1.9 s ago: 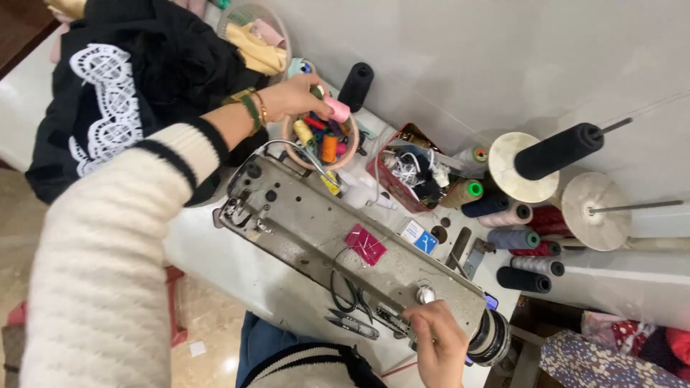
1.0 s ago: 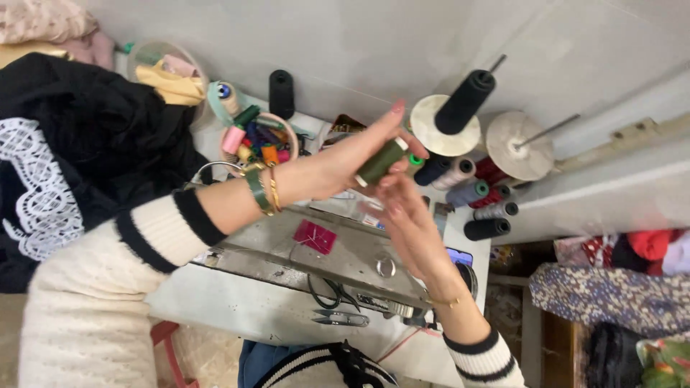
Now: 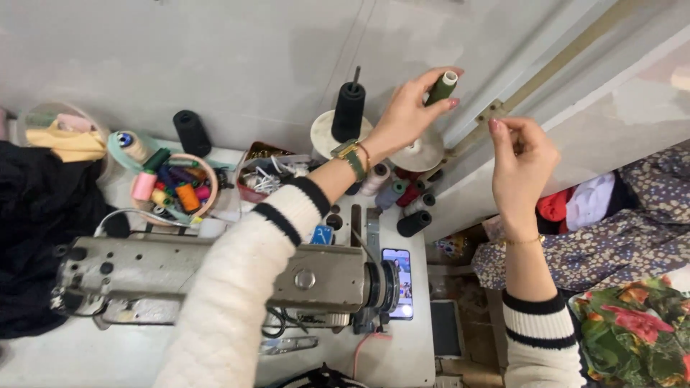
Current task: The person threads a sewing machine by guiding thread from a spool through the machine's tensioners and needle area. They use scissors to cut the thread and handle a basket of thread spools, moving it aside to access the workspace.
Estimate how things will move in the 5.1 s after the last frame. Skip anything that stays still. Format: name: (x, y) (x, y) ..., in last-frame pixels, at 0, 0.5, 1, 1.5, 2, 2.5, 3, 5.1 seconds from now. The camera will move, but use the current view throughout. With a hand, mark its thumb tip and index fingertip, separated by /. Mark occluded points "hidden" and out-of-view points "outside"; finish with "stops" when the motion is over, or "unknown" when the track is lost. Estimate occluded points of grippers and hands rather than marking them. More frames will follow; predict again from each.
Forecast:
olive green thread spool: (441, 89) (417, 137) stops
left hand: (457, 103)/(459, 69) (447, 121)/(455, 92) (492, 70)/(505, 65) (498, 12)/outside outside/(519, 9) outside outside unknown
right hand: (494, 118)/(493, 122) (476, 110)/(476, 114) (494, 69)/(489, 69) (539, 3)/(544, 9) outside outside outside (510, 63)/(537, 50)

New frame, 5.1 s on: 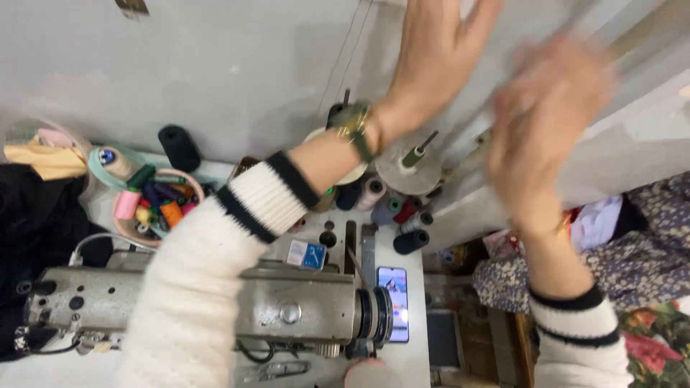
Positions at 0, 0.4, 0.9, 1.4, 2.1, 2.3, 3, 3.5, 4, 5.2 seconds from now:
right hand: (513, 94)/(544, 82) (401, 263)/(399, 264) (369, 249)/(369, 249) (377, 243)/(373, 243) (381, 221)/(381, 214) (379, 220)/(385, 208) (380, 247)/(377, 246) (376, 248)/(372, 249) (380, 244)/(376, 246) (373, 251)/(370, 253)

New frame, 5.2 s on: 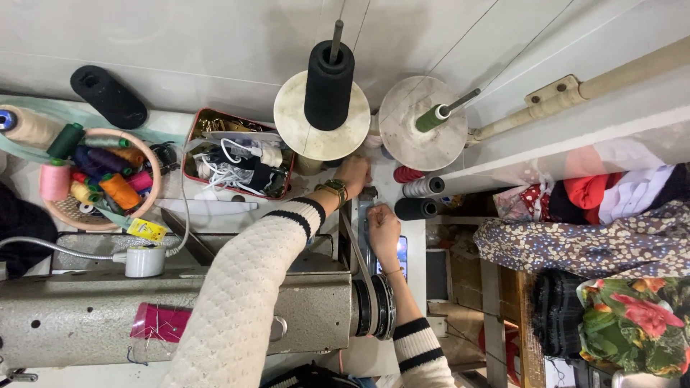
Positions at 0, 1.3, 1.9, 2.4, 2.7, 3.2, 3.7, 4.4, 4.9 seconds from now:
left hand: (369, 182)/(367, 181) (371, 177)/(367, 178) (374, 176)/(369, 177) (391, 182)/(395, 181) (396, 188)/(400, 192) (373, 195)/(374, 193) stops
right hand: (373, 212)/(370, 213) (374, 210)/(370, 211) (377, 209)/(372, 210) (386, 202)/(385, 204) (395, 196)/(400, 201) (407, 202)/(410, 205) (398, 215)/(401, 218) (384, 215)/(382, 217) (381, 215)/(380, 217)

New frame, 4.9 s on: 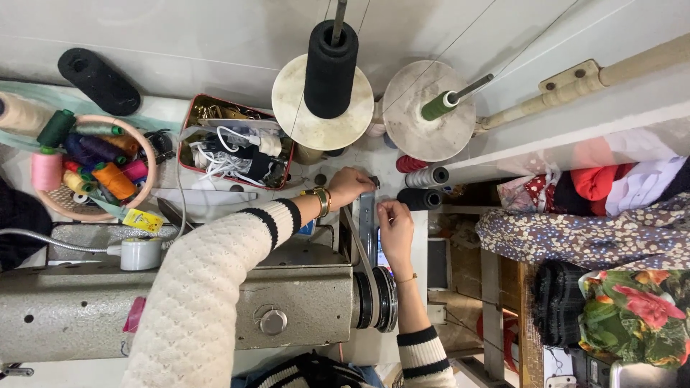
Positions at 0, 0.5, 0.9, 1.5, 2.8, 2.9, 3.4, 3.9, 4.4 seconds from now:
right hand: (383, 208)/(381, 209) (381, 209)/(380, 210) (380, 209)/(379, 210) (378, 210)/(378, 211) (377, 211)/(375, 211) (377, 211)/(375, 211) (380, 204)/(380, 200) (383, 187)/(379, 185) (400, 227)/(393, 229)

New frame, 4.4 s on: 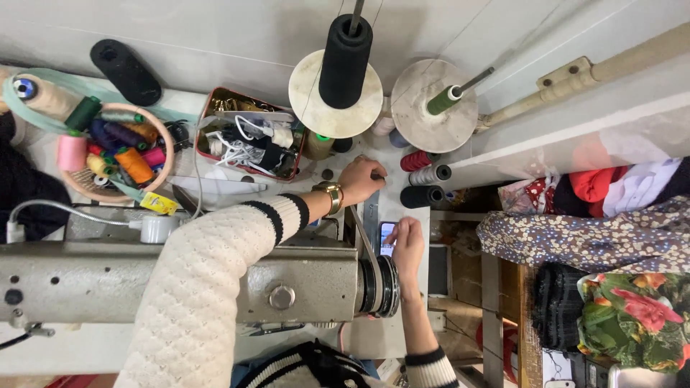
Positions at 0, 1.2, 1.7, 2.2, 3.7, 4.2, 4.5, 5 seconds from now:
mint green zipper: (39, 119) (39, 119) (39, 119) (39, 119) (39, 119) (44, 108) (34, 110) (64, 108)
left hand: (383, 181)/(386, 175) outside outside (9, 184)/outside (101, 179)/(104, 173) stops
right hand: (404, 223)/(397, 224) (410, 267)/(414, 254) (342, 263)/(335, 264) (342, 286)/(308, 266) (121, 168)/(128, 165) (134, 179)/(123, 162) (111, 177)/(113, 170) (129, 173)/(130, 165)

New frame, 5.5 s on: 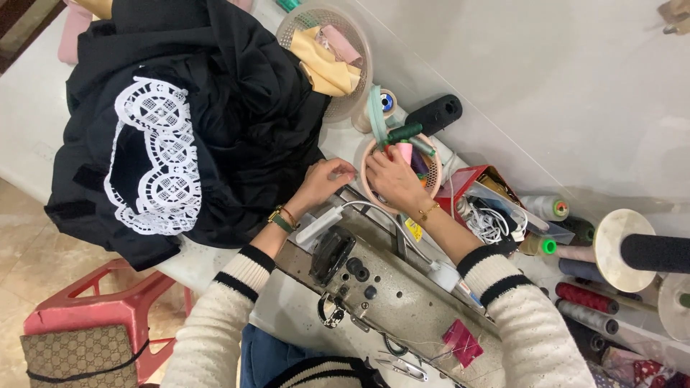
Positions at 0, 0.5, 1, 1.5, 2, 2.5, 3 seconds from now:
small metal bobbin: hidden hidden (435, 169) outside hidden hidden hidden
left hand: (352, 177)/(353, 170) (353, 176)/(355, 169) (352, 176)/(356, 169) (347, 196)/(352, 184) outside/(435, 372) outside outside
right hand: (366, 176)/(372, 175) (366, 178)/(376, 170) (429, 178)/(429, 157) outside outside outside outside

